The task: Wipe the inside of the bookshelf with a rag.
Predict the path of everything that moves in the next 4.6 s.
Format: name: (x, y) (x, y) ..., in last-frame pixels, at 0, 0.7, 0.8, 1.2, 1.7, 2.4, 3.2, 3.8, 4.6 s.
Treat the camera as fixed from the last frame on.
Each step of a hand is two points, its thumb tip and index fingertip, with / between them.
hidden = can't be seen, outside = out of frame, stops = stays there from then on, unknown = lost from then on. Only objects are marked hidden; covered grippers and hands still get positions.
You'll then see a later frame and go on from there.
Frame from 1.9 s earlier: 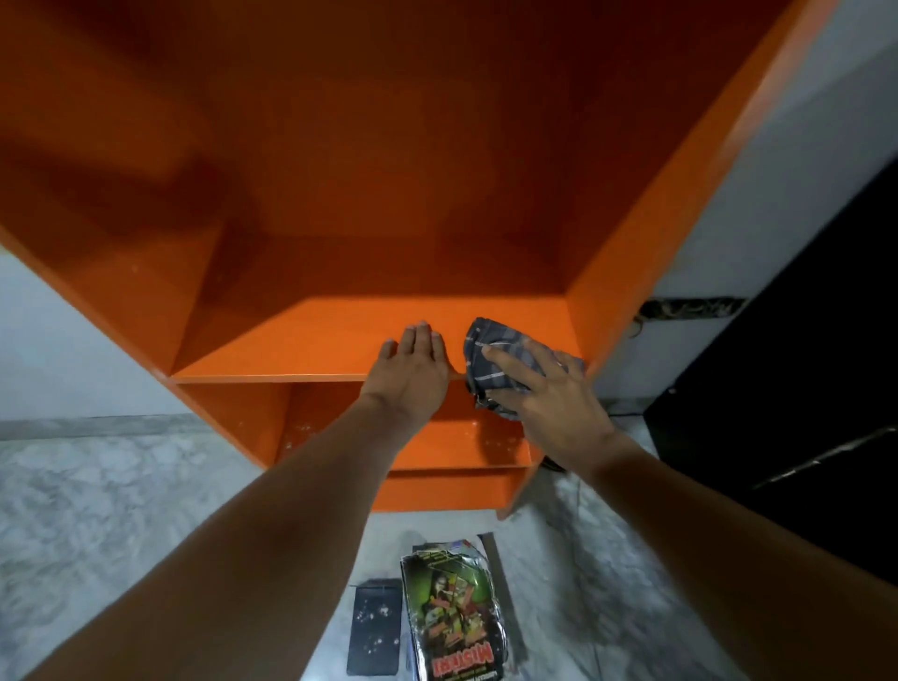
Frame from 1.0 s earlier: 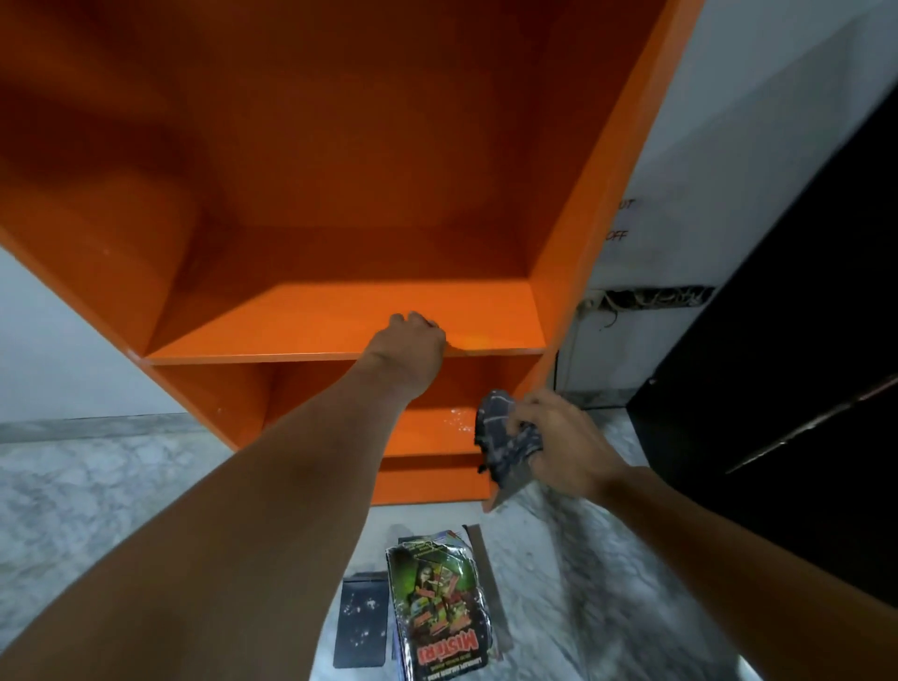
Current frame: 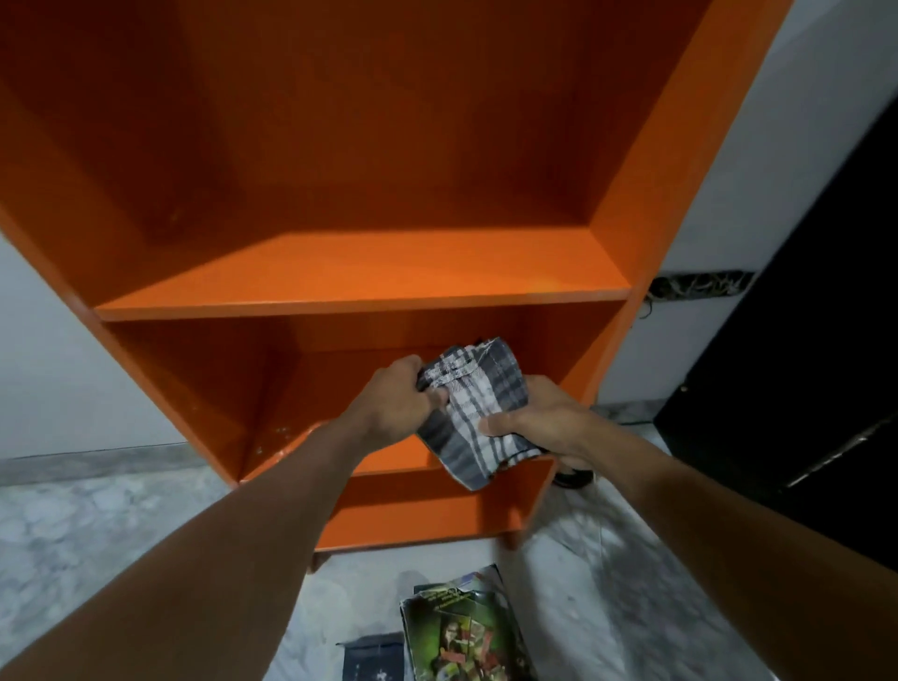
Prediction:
gray plaid rag: (474, 409) (455, 405) (456, 375) (478, 401) (488, 435) (466, 430) (376, 458) (385, 387) (297, 429)
left hand: (448, 385)/(429, 390) (430, 403)/(434, 393) (426, 384)/(429, 367) (439, 427)/(428, 405) (438, 426)/(430, 398) (434, 426)/(428, 412) (348, 431)/(351, 424) (287, 427)/(297, 412) unknown
right hand: (478, 429)/(473, 404) (470, 433)/(473, 428) (479, 398)/(486, 401) (504, 400)/(506, 403) (515, 432)/(491, 417) (491, 443)/(480, 433) (382, 477)/(386, 468) (364, 406)/(372, 380) (301, 436)/(293, 425)

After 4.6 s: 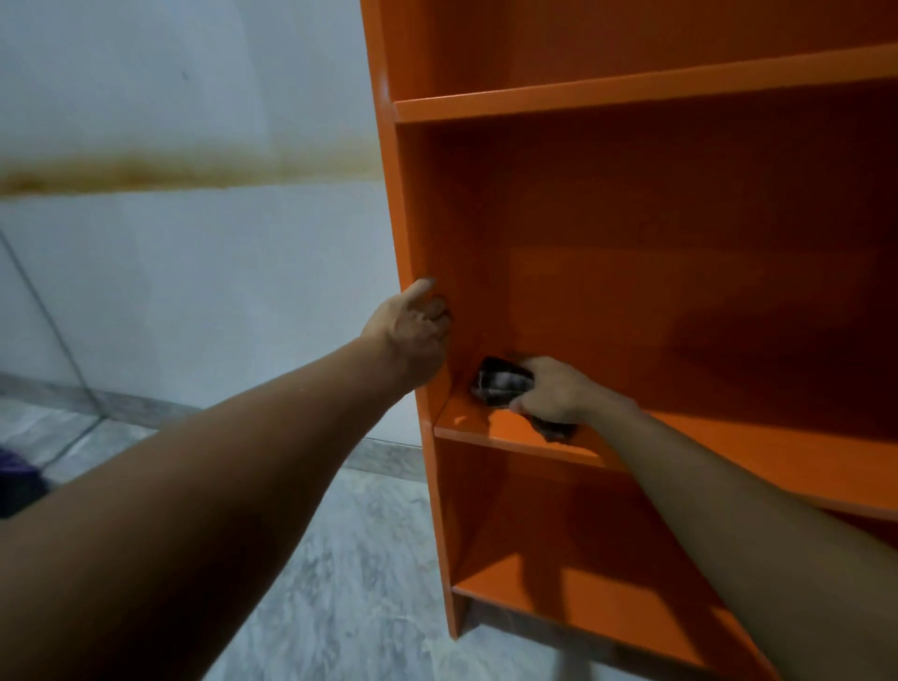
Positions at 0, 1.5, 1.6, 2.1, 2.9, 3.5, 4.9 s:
gray plaid rag: (507, 388) (896, 520) outside outside (746, 574) (664, 597) (473, 591)
right hand: (512, 395)/(502, 383) outside/(891, 545) outside/(889, 533) outside (768, 596)/(767, 592) (686, 628)/(685, 587) (492, 602)/(479, 564)

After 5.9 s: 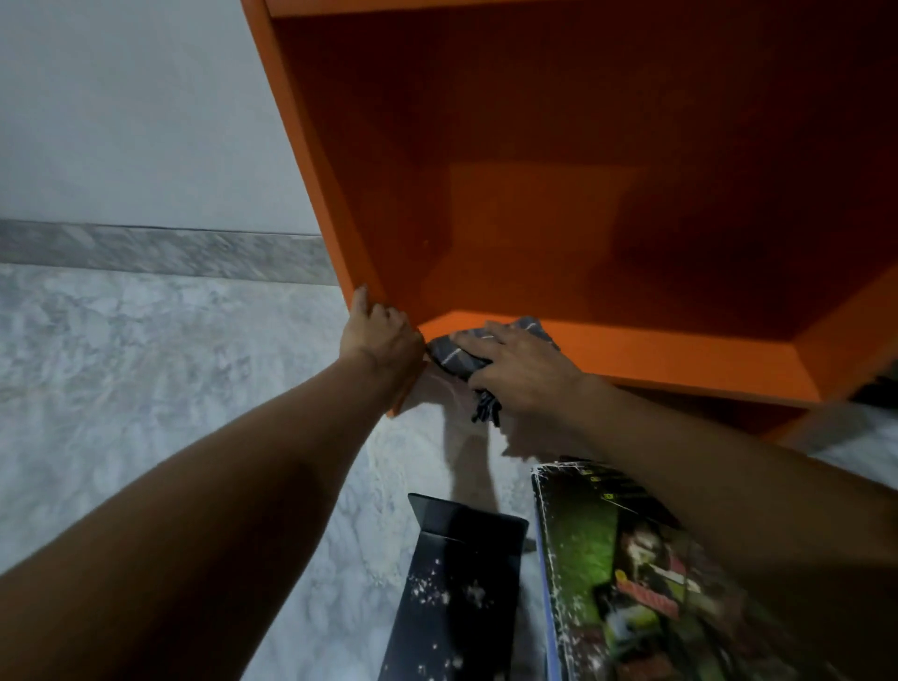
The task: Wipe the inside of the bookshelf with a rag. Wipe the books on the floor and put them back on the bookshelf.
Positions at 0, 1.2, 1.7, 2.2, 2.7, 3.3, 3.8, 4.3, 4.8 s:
gray plaid rag: (467, 358) (865, 393) (709, 471) (680, 575) (698, 606) (873, 388) outside outside outside
Misteri magazine: (659, 597) (659, 597) (659, 597) (678, 659) (669, 651) (775, 527) (860, 384) (739, 400) (699, 404)
left hand: (404, 365)/(406, 325) (634, 418)/(625, 356) (589, 494)/(583, 483) (600, 548)/(568, 529) (589, 499)/(561, 481) (823, 308)/(850, 368) outside (696, 84)/(740, 171) (668, 88)/(714, 172)
right hand: (494, 403)/(473, 385) (892, 412)/(886, 355) (754, 502)/(732, 469) (738, 605)/(697, 539) (761, 646)/(694, 550) outside/(884, 363) outside outside outside

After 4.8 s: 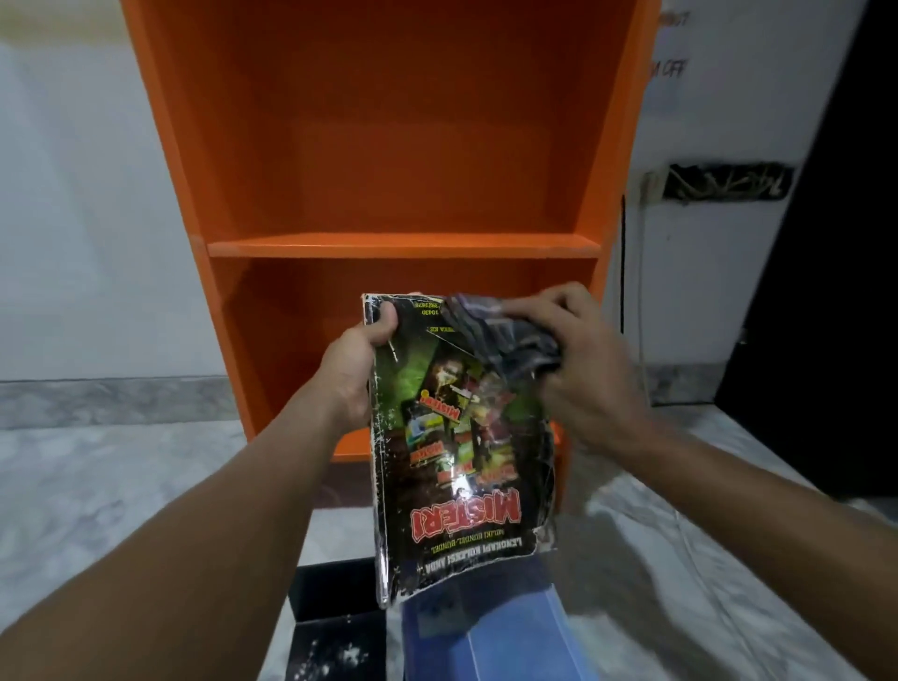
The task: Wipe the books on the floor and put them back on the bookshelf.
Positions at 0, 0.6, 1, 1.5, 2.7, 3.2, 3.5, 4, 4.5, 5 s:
gray plaid rag: (505, 337) (507, 373) (638, 331) (524, 291) (546, 532) (474, 633) (492, 635) (484, 621) (484, 621) hidden
Misteri magazine: (460, 442) (452, 401) (465, 378) (494, 401) (412, 388) (458, 340) (446, 358) (442, 317) (431, 381) (317, 205)
left hand: (399, 303)/(426, 331) (421, 274)/(423, 268) (400, 282)/(364, 329) (447, 277)/(457, 289) (376, 259)/(413, 281) (387, 242)/(425, 264) (367, 241)/(404, 260) (333, 234)/(372, 242) (385, 400)/(377, 350) (249, 204)/(254, 202)
right hand: (513, 358)/(502, 306) (435, 438)/(453, 408) (540, 390)/(543, 374) (521, 350)/(490, 288) (520, 516)/(493, 482) (468, 587)/(439, 587) (482, 635)/(475, 592) (501, 395)/(492, 390) (463, 276)/(446, 272) (359, 240)/(374, 235)

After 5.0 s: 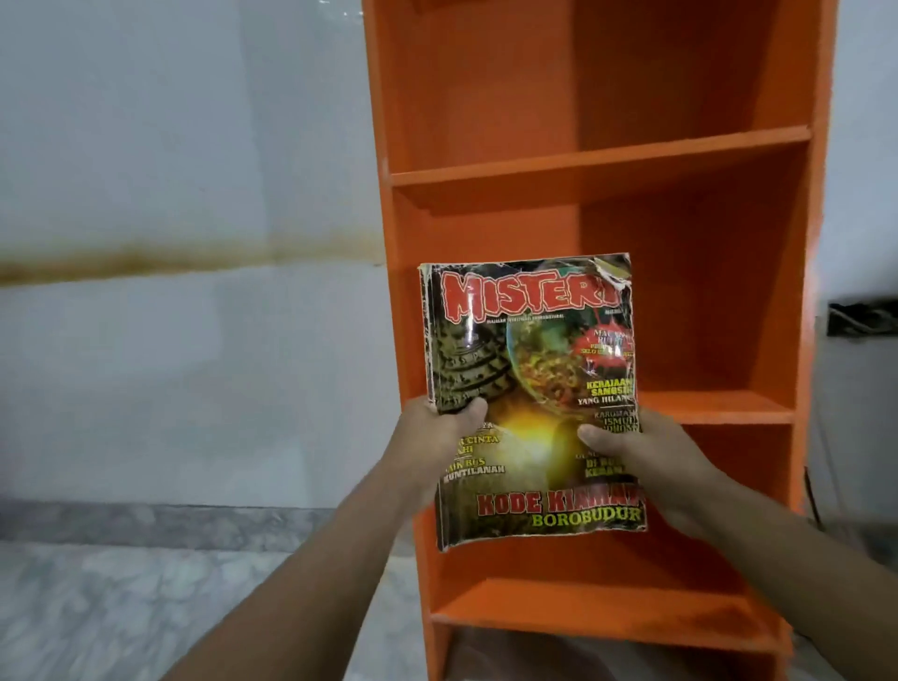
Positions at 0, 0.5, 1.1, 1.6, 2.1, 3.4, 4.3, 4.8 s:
Misteri magazine: (533, 399) (478, 313) (467, 303) (443, 303) (443, 301) (457, 315) stops
left hand: (484, 402)/(484, 399) (435, 384)/(429, 378) (436, 368)/(433, 366) (423, 368)/(405, 380) (413, 386)/(402, 390) outside (662, 628)/(673, 654) (655, 456)/(673, 483)
right hand: (573, 430)/(577, 419) (529, 333)/(538, 328) (464, 364)/(474, 358) (431, 381)/(429, 357) (437, 396)/(439, 379) outside outside/(773, 650) outside

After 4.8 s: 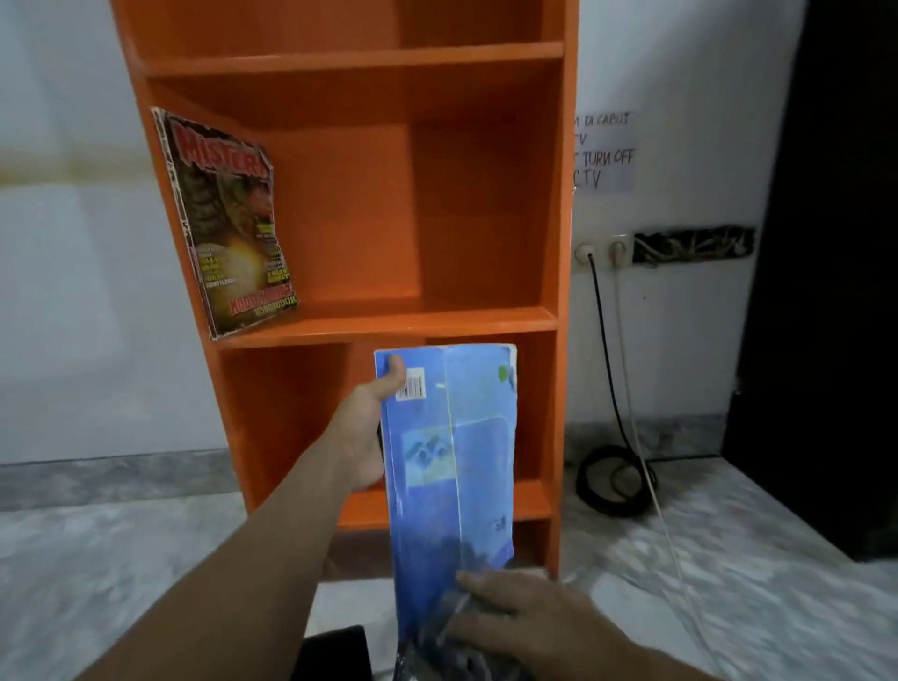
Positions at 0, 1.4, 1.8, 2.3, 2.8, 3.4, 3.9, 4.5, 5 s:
gray plaid rag: (456, 646) (399, 642) (383, 371) (393, 374) (430, 425) (512, 378) (508, 497) (426, 344) (406, 468)
blue math textbook: (449, 477) (400, 450) (403, 490) (391, 481) (375, 456) (408, 440) (376, 427) (371, 451) (364, 431)
left hand: (407, 356)/(436, 381) (329, 332)/(374, 335) (357, 350)/(393, 362) (354, 344)/(393, 359) (338, 328)/(354, 324) (340, 360)/(361, 366) (320, 334)/(331, 337) (332, 349)/(358, 355) (307, 337)/(352, 355)
right hand: outside/(425, 643) (420, 654)/(360, 647) (418, 407)/(382, 342) (416, 415)/(385, 345) (419, 465)/(410, 384) (464, 400)/(459, 393) (514, 514)/(492, 472) (432, 345)/(426, 322) (427, 458)/(390, 426)

